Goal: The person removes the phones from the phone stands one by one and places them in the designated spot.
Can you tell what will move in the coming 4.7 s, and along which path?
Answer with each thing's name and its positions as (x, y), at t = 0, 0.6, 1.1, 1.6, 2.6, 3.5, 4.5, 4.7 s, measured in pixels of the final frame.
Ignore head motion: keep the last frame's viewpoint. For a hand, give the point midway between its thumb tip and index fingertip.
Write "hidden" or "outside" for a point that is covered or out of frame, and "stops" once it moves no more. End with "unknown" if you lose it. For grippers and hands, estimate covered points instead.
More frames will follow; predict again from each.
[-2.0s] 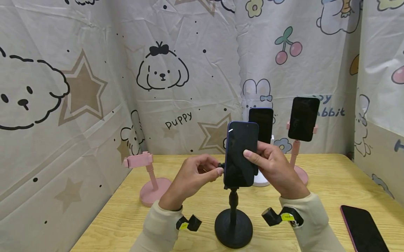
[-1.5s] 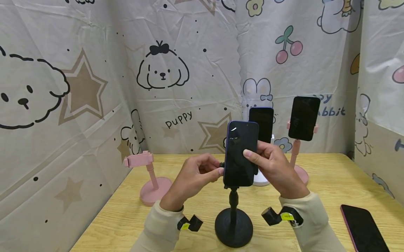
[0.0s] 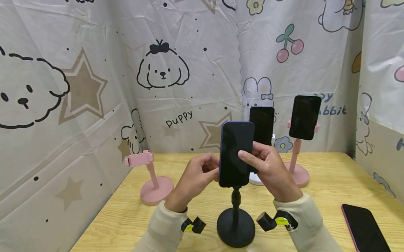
blue-edged smartphone: (236, 154) (242, 151) (248, 148) (252, 147) (255, 146) (270, 159) (311, 183) (317, 187)
black phone stand: (236, 204) (236, 204) (233, 200) (224, 193) (195, 177) (186, 173) stops
left hand: (219, 167) (222, 165) (218, 163) (210, 157) (183, 145) (171, 142) stops
right hand: (232, 149) (238, 146) (244, 145) (247, 144) (249, 142) (265, 152) (302, 172) (306, 179)

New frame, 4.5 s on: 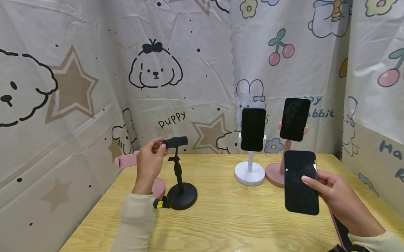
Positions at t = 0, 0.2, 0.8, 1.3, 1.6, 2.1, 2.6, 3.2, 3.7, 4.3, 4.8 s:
blue-edged smartphone: (301, 183) (307, 187) (318, 203) (323, 216) (324, 221) (322, 224) (324, 227) (321, 229) (320, 229) (321, 230) (325, 230)
right hand: (292, 173) (296, 179) (308, 193) (311, 208) (312, 212) (312, 216) (314, 212) (305, 216) (304, 220) (304, 218) (308, 220)

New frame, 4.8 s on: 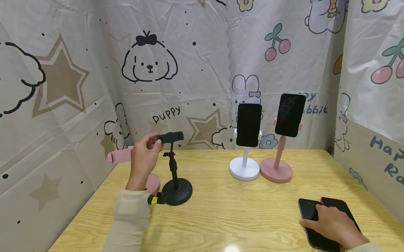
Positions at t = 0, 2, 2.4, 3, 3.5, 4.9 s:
blue-edged smartphone: (318, 224) (327, 219) stops
left hand: (158, 136) (157, 135) (152, 133) (160, 130) (188, 129) (226, 128)
right hand: (301, 215) (309, 209) unknown

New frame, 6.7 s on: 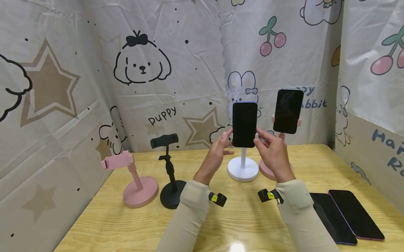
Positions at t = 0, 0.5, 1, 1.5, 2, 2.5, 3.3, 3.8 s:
blue-edged smartphone: (244, 125) (244, 127) (241, 130) (237, 135) (232, 142) (230, 148) (223, 161) (221, 167)
white phone stand: (244, 158) (242, 160) (240, 164) (237, 170) (231, 178) (229, 185) (223, 199) (221, 205)
left hand: (225, 130) (224, 131) (225, 135) (222, 139) (217, 149) (214, 156) (209, 170) (204, 178)
right hand: (249, 133) (248, 133) (246, 137) (242, 142) (237, 149) (236, 155) (230, 171) (227, 176)

